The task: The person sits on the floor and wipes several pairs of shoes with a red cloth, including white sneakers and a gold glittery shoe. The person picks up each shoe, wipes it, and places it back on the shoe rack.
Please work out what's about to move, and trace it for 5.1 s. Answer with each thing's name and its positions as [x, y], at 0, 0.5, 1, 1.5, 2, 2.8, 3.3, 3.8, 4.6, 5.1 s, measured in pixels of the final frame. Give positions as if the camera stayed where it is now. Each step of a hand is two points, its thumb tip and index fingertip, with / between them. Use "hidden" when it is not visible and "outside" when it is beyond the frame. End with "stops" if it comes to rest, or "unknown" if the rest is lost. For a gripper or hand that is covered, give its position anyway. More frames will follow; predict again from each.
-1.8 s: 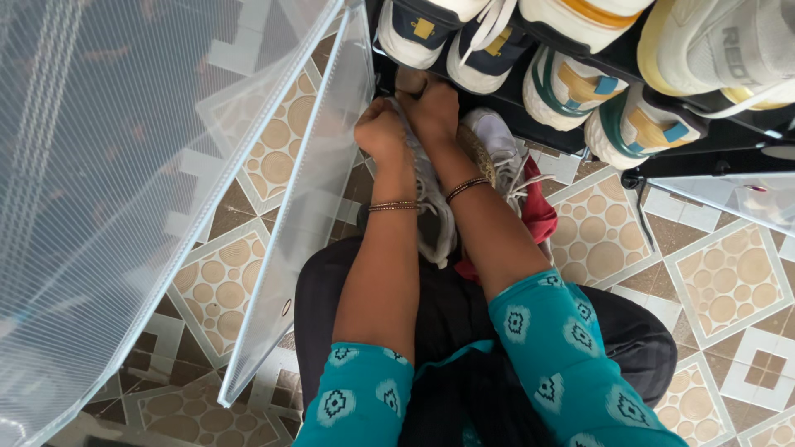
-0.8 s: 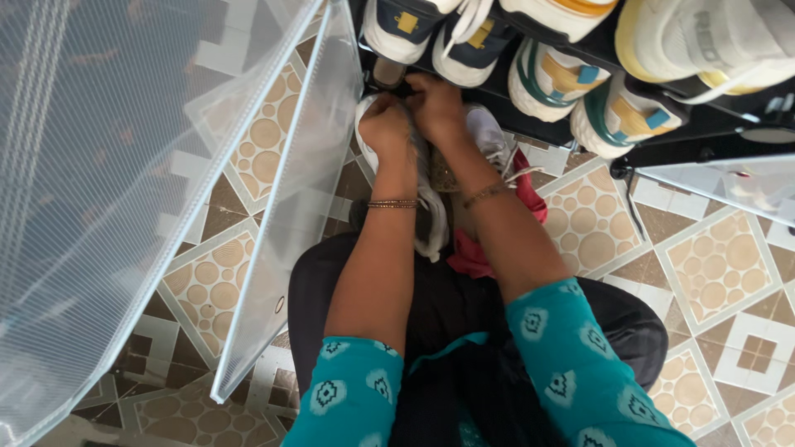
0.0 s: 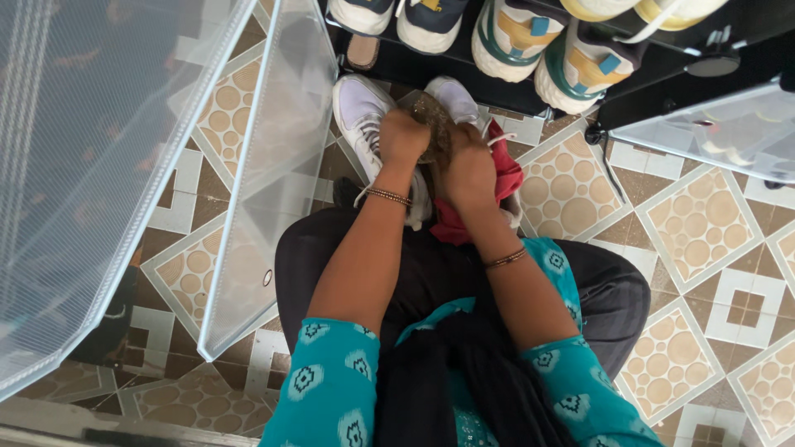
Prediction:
gold glittery shoe: [434, 139] [458, 155] [499, 163] [489, 167] [494, 176] [494, 180] [490, 175] [496, 172] [496, 164] [458, 147]
red cloth: [501, 180] [501, 180] [501, 180] [502, 234] [558, 176] [558, 226] [553, 243] [510, 204] [512, 214] [504, 205]
left hand: [417, 128]/[415, 127] [417, 118]/[418, 103] [441, 104]/[437, 82] [443, 123]/[440, 103] [450, 131]/[448, 109] [444, 137]/[448, 114] [435, 129]/[437, 106] [449, 136]/[430, 83] [440, 151]/[420, 108] [450, 144]/[447, 147]
right hand: [441, 154]/[448, 124] [451, 144]/[463, 118] [481, 132]/[495, 108] [491, 170]/[504, 146] [458, 144]/[461, 132] [492, 123]/[502, 109] [492, 144]/[498, 131] [479, 160]/[489, 146] [467, 174]/[469, 160] [482, 154]/[487, 137]

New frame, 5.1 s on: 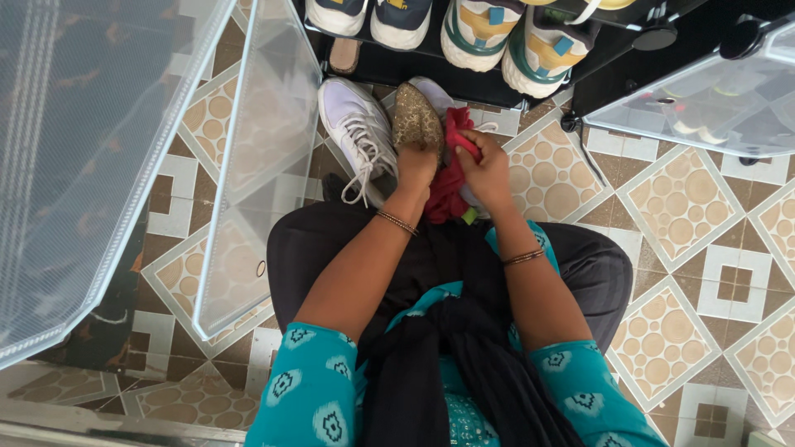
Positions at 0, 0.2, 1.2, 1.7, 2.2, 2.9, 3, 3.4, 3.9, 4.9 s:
gold glittery shoe: [417, 128] [421, 125] [415, 128] [415, 133] [438, 139] [470, 159] [475, 151] [478, 155] [472, 150] [458, 131]
red cloth: [451, 168] [451, 166] [454, 161] [467, 164] [458, 149] [497, 168] [502, 161] [502, 168] [473, 190] [464, 199]
left hand: [433, 145]/[431, 149] [439, 152]/[438, 150] [419, 133]/[419, 131] [416, 129]/[416, 129] [442, 156]/[441, 149] [455, 164]/[460, 157] [461, 163]/[463, 158] [463, 162]/[467, 163] [464, 151]/[471, 148] [451, 130]/[456, 127]
right hand: [460, 149]/[464, 132] [458, 147]/[456, 133] [469, 173]/[458, 162] [481, 180]/[473, 167] [467, 173]/[455, 160] [530, 137]/[526, 119] [536, 137]/[534, 120] [531, 129]/[530, 117] [493, 153]/[487, 139] [467, 187]/[454, 175]

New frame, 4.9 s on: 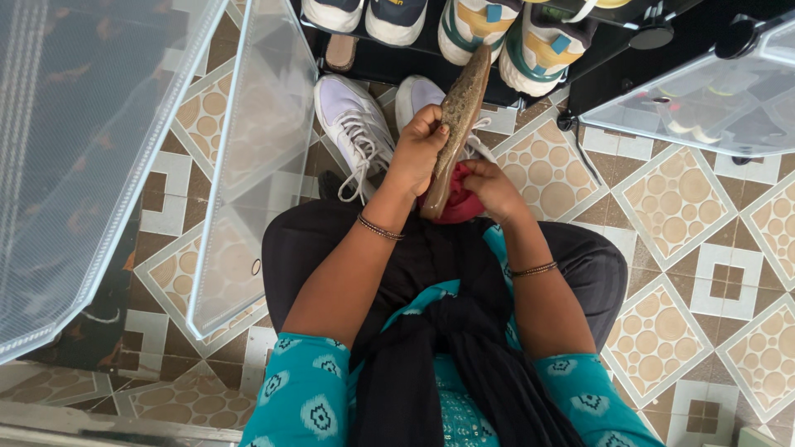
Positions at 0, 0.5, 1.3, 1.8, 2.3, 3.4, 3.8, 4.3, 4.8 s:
gold glittery shoe: [456, 128] [465, 110] [467, 117] [472, 128] [452, 142] [442, 140] [441, 148] [431, 145] [413, 121]
red cloth: [461, 196] [461, 158] [480, 171] [491, 167] [495, 142] [461, 207] [463, 228] stops
left hand: [449, 127]/[454, 124] [449, 141]/[456, 126] [467, 148]/[469, 143] [468, 147]/[469, 137] [439, 125]/[425, 120] [423, 116]/[414, 123] [423, 118]/[416, 121] [417, 116]/[397, 110] [404, 110]/[395, 104]
right hand: [464, 185]/[451, 173] [464, 178]/[460, 162] [489, 144]/[496, 138] [490, 142]/[490, 130] [502, 133]/[511, 129] [455, 219]/[464, 213] [475, 179]/[487, 160] [455, 174]/[453, 151] [435, 145]/[427, 138]

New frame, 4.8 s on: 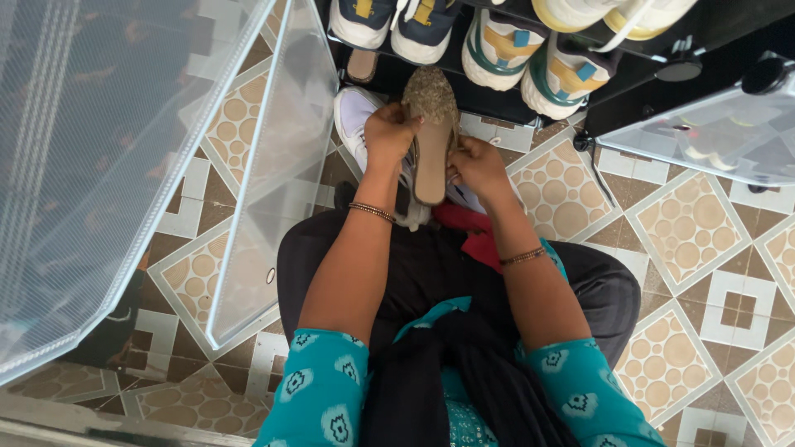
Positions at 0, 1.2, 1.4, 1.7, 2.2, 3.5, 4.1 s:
gold glittery shoe: [431, 133] [401, 83] [398, 81] [393, 80] [390, 75] [406, 77] [406, 77]
red cloth: [475, 236] [475, 236] [475, 236] [475, 236] [475, 236] [506, 237] [531, 230]
white lace-up sneaker: [461, 186] [461, 186] [461, 186] [461, 186] [461, 186] [440, 152] [436, 154]
left hand: [421, 120]/[411, 113] [385, 93]/[380, 82] [383, 93]/[378, 78] [385, 95]/[388, 87] [393, 87]/[391, 71] [489, 164]/[488, 159] [521, 203]/[507, 195]
right hand: [452, 157]/[443, 149] [421, 73]/[418, 81] [423, 68]/[421, 76] [418, 67]/[421, 65] [415, 54]/[425, 45] [465, 226]/[464, 221] [567, 231]/[567, 220]

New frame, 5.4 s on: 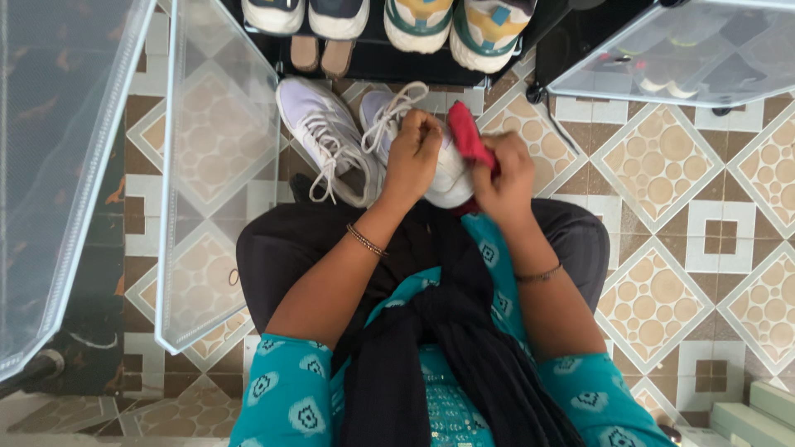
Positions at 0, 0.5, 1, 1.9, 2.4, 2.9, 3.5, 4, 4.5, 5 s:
red cloth: [470, 139] [462, 156] [445, 167] [463, 147] [468, 157] [477, 160] [480, 170] [472, 176] [472, 176] [470, 161]
white lace-up sneaker: [422, 147] [414, 145] [423, 137] [444, 159] [451, 144] [458, 129] [454, 140] [454, 148] [456, 147] [450, 113]
left hand: [438, 130]/[436, 129] [443, 147]/[433, 141] [425, 132]/[430, 137] [438, 134]/[437, 151] [456, 149]/[451, 156] [467, 169]/[459, 164] [465, 164]/[465, 164] [458, 140]/[446, 133] [468, 132]/[474, 124] [459, 133]/[466, 112]
right hand: [479, 164]/[477, 145] [465, 168]/[466, 153] [447, 176]/[450, 163] [462, 159]/[463, 148] [472, 155]/[471, 143] [481, 152]/[482, 136] [491, 147]/[493, 135] [483, 154]/[486, 140] [482, 158]/[480, 148] [484, 149]/[485, 137]

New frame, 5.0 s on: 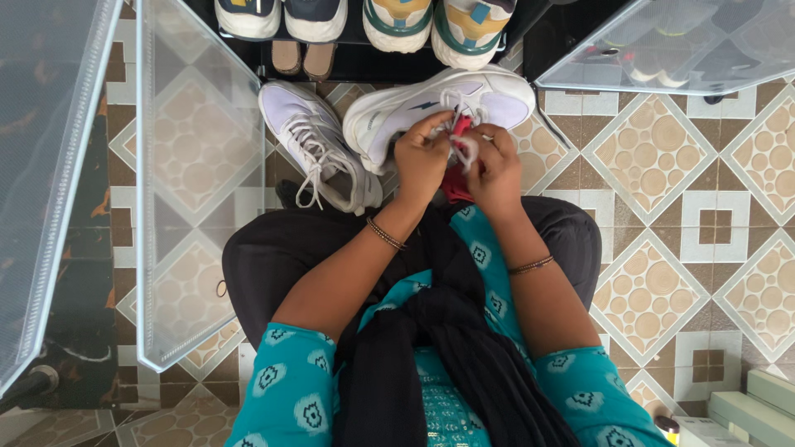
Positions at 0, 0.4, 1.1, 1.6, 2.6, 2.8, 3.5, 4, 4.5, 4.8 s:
red cloth: [457, 161] [448, 146] [478, 127] [468, 130] [517, 108] [535, 103] [489, 150] [479, 160] [521, 136] [503, 134]
left hand: [444, 135]/[450, 113] [441, 141]/[435, 100] [439, 142]/[432, 105] [435, 138]/[426, 102] [420, 128]/[409, 100] [419, 128]/[408, 102] [415, 125]/[406, 99] [415, 124]/[407, 100] [421, 117]/[420, 100] [427, 127]/[412, 84]
right hand: [469, 149]/[469, 137] [463, 153]/[461, 138] [485, 136]/[481, 114] [485, 139]/[480, 117] [524, 126]/[528, 101] [532, 120]/[543, 94] [497, 158]/[504, 148] [485, 164]/[495, 158] [525, 144]/[534, 137] [507, 140]/[516, 132]

